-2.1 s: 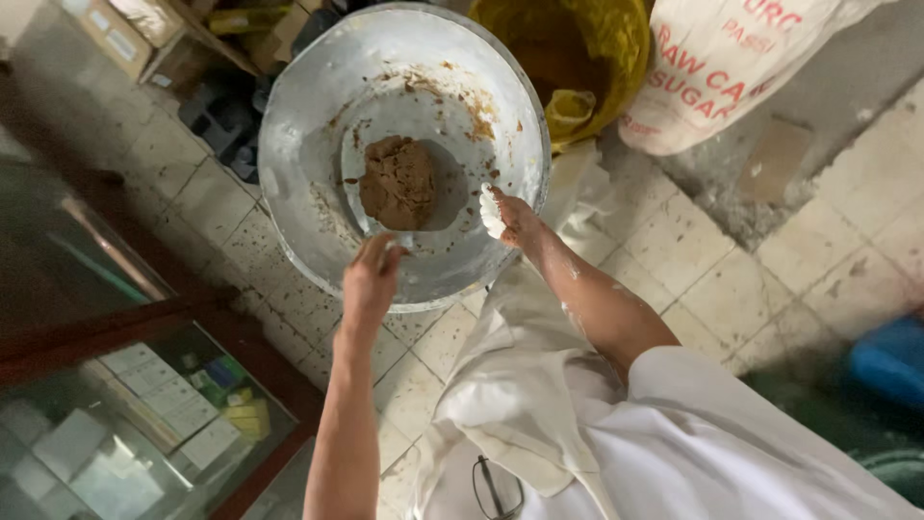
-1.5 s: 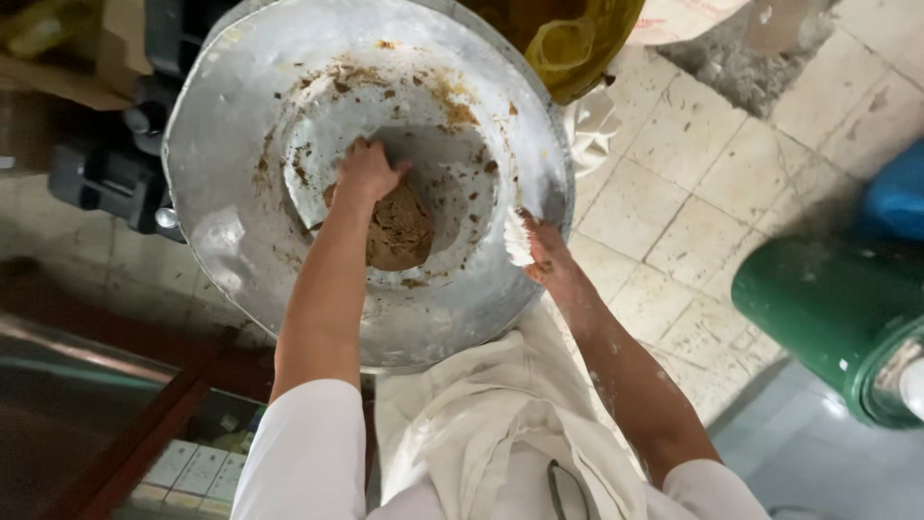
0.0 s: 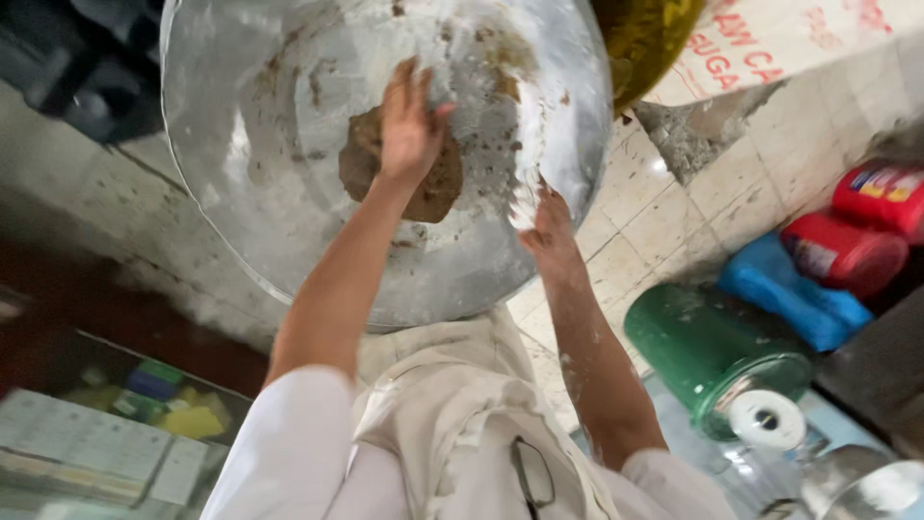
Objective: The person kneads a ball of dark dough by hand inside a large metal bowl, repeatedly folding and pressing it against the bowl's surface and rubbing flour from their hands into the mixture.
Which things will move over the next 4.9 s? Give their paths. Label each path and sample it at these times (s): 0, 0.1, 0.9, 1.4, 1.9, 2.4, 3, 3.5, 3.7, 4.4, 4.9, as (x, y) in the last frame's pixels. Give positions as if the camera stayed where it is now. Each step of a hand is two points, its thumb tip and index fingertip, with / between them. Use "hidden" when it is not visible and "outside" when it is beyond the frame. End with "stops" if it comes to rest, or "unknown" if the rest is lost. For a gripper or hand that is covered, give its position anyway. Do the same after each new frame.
left hand: (447, 104)/(427, 66) (412, 134)/(406, 113) (392, 38)/(418, 43) (392, 46)/(421, 52) (398, 79)/(424, 90) (330, 31)/(365, 53) (429, 198)/(428, 174) (422, 128)/(409, 131) (449, 133)/(443, 132) (445, 106)/(456, 124) (511, 250)/(498, 198)
right hand: (535, 187)/(542, 161) (513, 179)/(500, 154) (460, 45)/(427, 32) (374, 62)/(368, 71) (391, 94)/(388, 107) (376, 145)/(363, 113) (401, 93)/(376, 79) (409, 176)/(407, 161) (425, 218)/(418, 203) (455, 186)/(457, 178) (532, 167)/(482, 139)

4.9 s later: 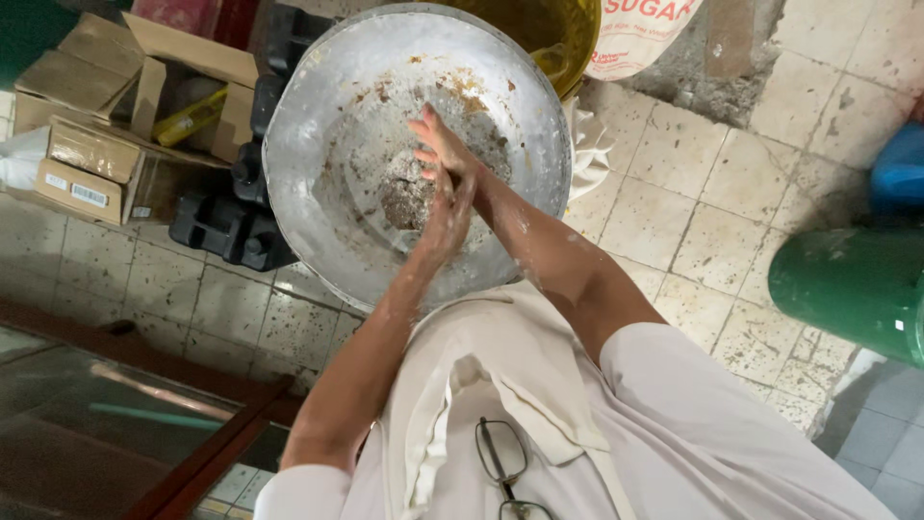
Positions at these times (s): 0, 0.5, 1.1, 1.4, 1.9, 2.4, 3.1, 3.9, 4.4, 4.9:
dark brown dough ball: (410, 195) (410, 195) (410, 195) (410, 195) (410, 195) (410, 195) (414, 209) (428, 196) (438, 119) (416, 167)
left hand: (465, 185)/(444, 157) (451, 208)/(438, 174) (458, 205)/(443, 170) (455, 205)/(447, 179) (441, 155)/(448, 162) (434, 154)/(458, 159) (296, 241)/(258, 225) (392, 173)/(385, 188) (406, 149)/(406, 136) (280, 252)/(237, 259)
right hand: (431, 104)/(410, 122) (384, 192)/(400, 167) (403, 221)/(397, 199) (404, 160)/(423, 168) (437, 126)/(426, 156) (449, 142)/(451, 166) (420, 257)/(409, 192) (454, 184)/(487, 183) (484, 138)/(475, 118) (449, 132)/(469, 112)

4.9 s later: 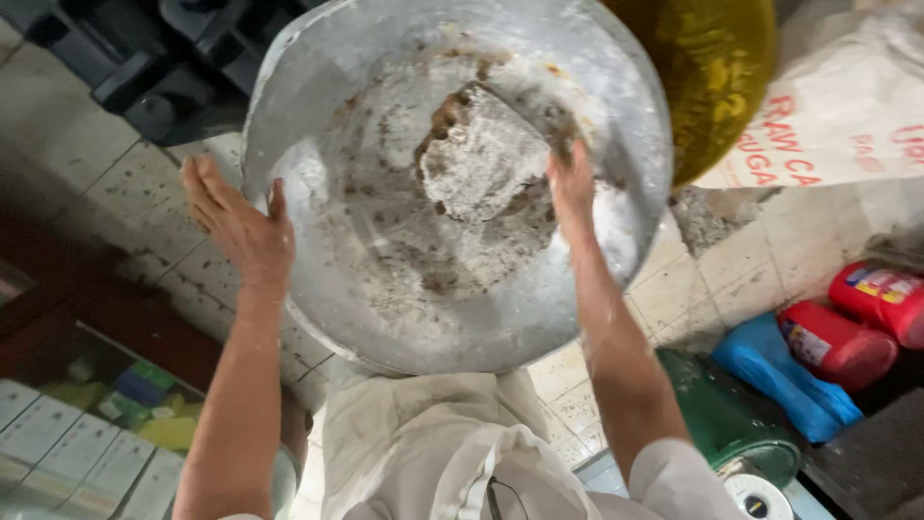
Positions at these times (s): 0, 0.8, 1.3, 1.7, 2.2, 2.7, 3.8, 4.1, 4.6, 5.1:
dark brown dough ball: (484, 155) (359, 168) (490, 249) (577, 263) (490, 191) (456, 158) (497, 233) (500, 225) (502, 290) (486, 272)
large metal bowl: (455, 181) (443, 121) (465, 158) (515, 165) (553, 154) (557, 151) (546, 156) stops
left hand: (278, 178)/(213, 157) (232, 150)/(230, 146) (269, 163)/(263, 170) (321, 118)/(295, 95) (332, 103)/(322, 125) (364, 98)/(350, 115) (496, 247)/(511, 203) (503, 207)/(507, 168) (484, 325)/(497, 259) (487, 256)/(481, 217)
right hand: (549, 157)/(576, 142) (324, 171)/(337, 129) (517, 328)/(514, 291) (555, 275)/(622, 256) (467, 187)/(540, 160) (444, 148)/(480, 81) (504, 230)/(521, 200) (517, 176)/(526, 179) (504, 336)/(520, 273) (490, 257)/(518, 230)

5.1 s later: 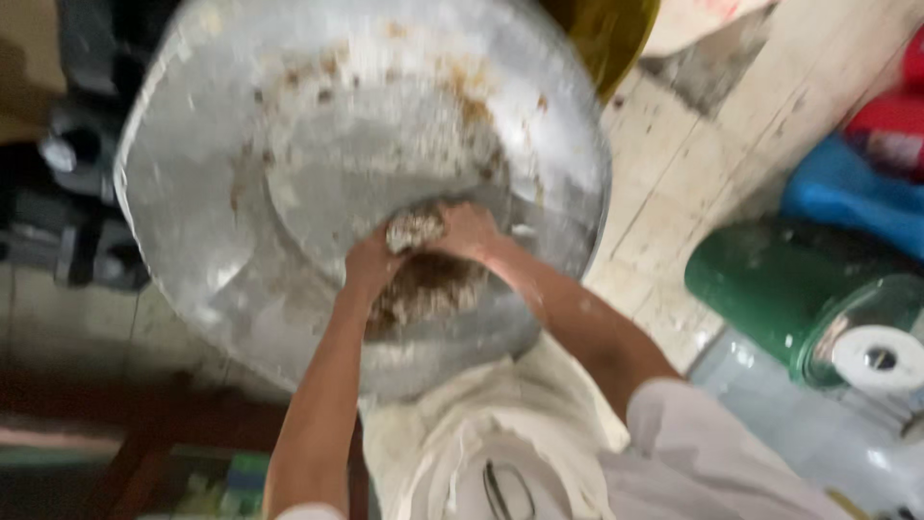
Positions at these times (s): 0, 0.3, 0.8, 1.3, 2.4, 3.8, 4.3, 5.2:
dark brown dough ball: (423, 267) (421, 242) (421, 239) (455, 210) (472, 152) (472, 219) (464, 184) (449, 155)
large metal bowl: (364, 173) (364, 173) (364, 173) (364, 173) (471, 168) (501, 149) (505, 146) (454, 140)
left hand: (416, 252)/(390, 217) (420, 295)/(400, 250) (354, 234)/(354, 241) (367, 190)/(369, 173) (227, 98)/(206, 83) (319, 51)/(291, 63) (299, 72)/(271, 94) (491, 138)/(454, 74)
right hand: (416, 253)/(443, 207) (452, 288)/(448, 234) (462, 215)/(480, 194) (458, 231)/(478, 182) (514, 147)/(548, 153) (480, 231)/(504, 199) (453, 115)/(480, 108) (494, 111)/(471, 104)

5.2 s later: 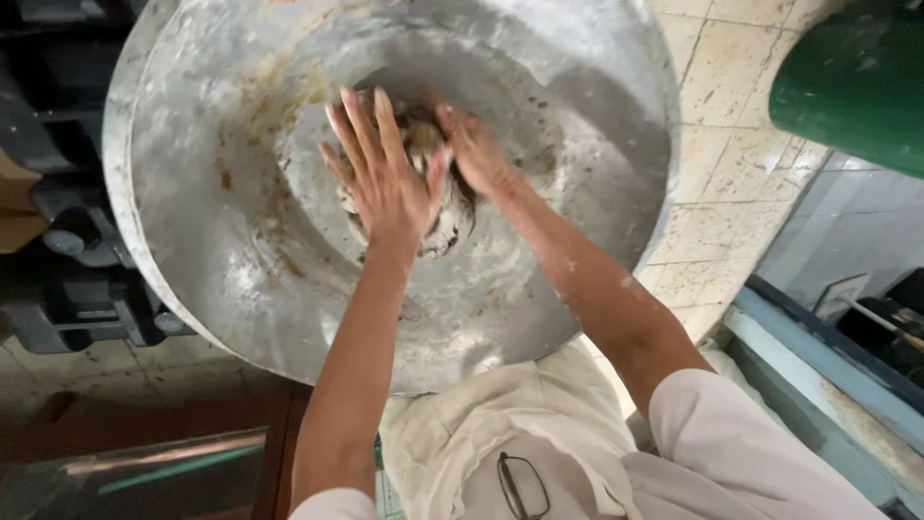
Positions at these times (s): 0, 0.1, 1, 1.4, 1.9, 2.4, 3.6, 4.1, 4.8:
dark brown dough ball: (411, 176) (412, 180) (419, 192) (409, 236) (412, 204) (434, 259) (485, 176) (478, 120) (361, 154)
large metal bowl: (393, 152) (393, 152) (393, 152) (393, 152) (393, 152) (393, 152) (393, 152) (424, 156) (442, 136)
left hand: (445, 150)/(380, 97) (448, 134)/(387, 82) (375, 134)/(360, 111) (425, 213)/(413, 190) (410, 148)/(405, 147) (457, 326)/(440, 291) (382, 201)/(348, 171) (216, 230)/(181, 223) (221, 203)/(192, 199)
right hand: (446, 108)/(425, 101) (467, 112)/(453, 80) (427, 90)/(414, 121) (438, 284)/(427, 267) (415, 166)/(429, 149) (475, 337)/(465, 295) (523, 203)/(550, 145) (557, 107)/(565, 78) (302, 151)/(308, 99)

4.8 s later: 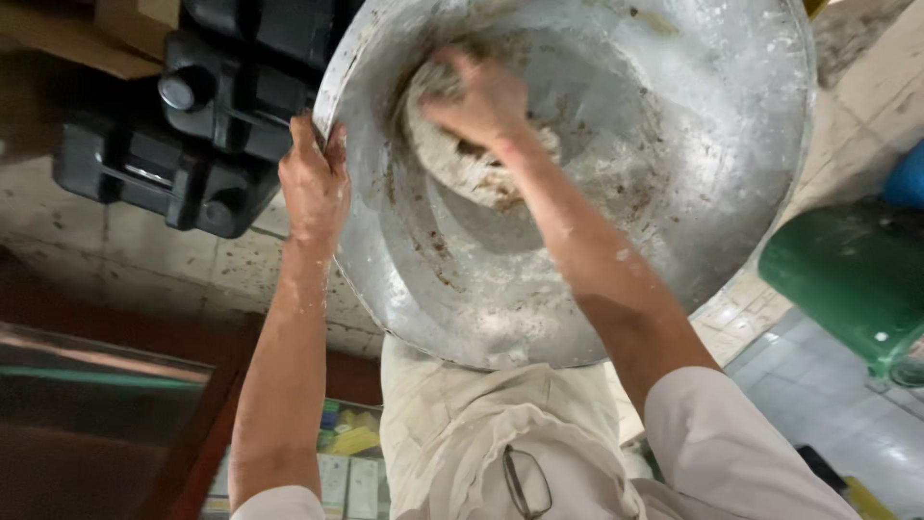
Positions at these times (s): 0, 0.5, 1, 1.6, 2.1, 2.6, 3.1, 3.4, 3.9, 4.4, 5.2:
dark brown dough ball: (469, 133) (474, 241) (565, 245) (533, 203) (514, 199) (512, 202) (519, 198) (514, 199) (492, 169) (515, 214) (529, 246)
large metal bowl: (556, 144) (561, 149) (512, 128) (524, 118) (490, 117) stops
left hand: (337, 128)/(313, 114) (344, 124)/(324, 122) (321, 160)/(313, 166) (310, 170)/(306, 171) (514, 289)/(483, 235) (558, 153)/(532, 100) (547, 152)/(528, 112) (395, 154)/(380, 141) (416, 161)/(435, 152) (516, 258)/(510, 190) (528, 307)/(510, 252)
right hand: (421, 109)/(441, 66) (437, 310)/(424, 271) (591, 305)/(621, 279) (494, 158)/(522, 135) (549, 175)/(564, 144) (558, 191)/(563, 165) (574, 242)/(585, 231) (575, 194)/(588, 166) (538, 115)/(524, 121) (509, 229)/(537, 183) (555, 304)/(566, 267)

